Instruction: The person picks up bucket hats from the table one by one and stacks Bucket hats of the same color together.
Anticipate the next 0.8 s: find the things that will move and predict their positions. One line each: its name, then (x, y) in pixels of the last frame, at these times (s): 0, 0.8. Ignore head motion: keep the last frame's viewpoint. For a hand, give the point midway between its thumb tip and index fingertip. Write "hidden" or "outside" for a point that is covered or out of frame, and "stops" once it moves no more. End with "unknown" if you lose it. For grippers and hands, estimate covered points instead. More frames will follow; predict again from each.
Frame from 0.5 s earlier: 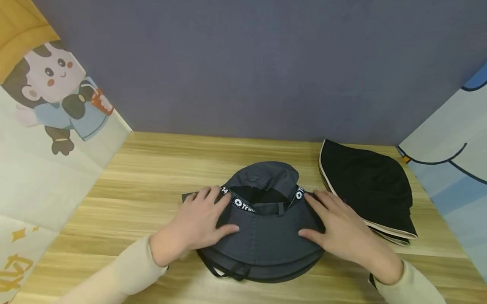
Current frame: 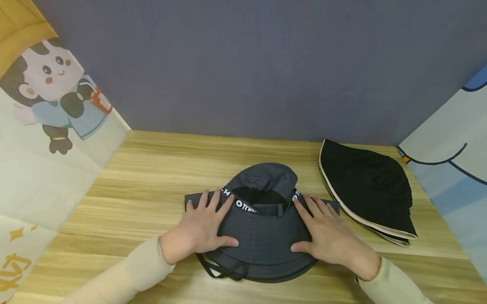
gray bucket hat with lettered band: (261, 217) (254, 210)
gray bucket hat: (264, 274) (258, 265)

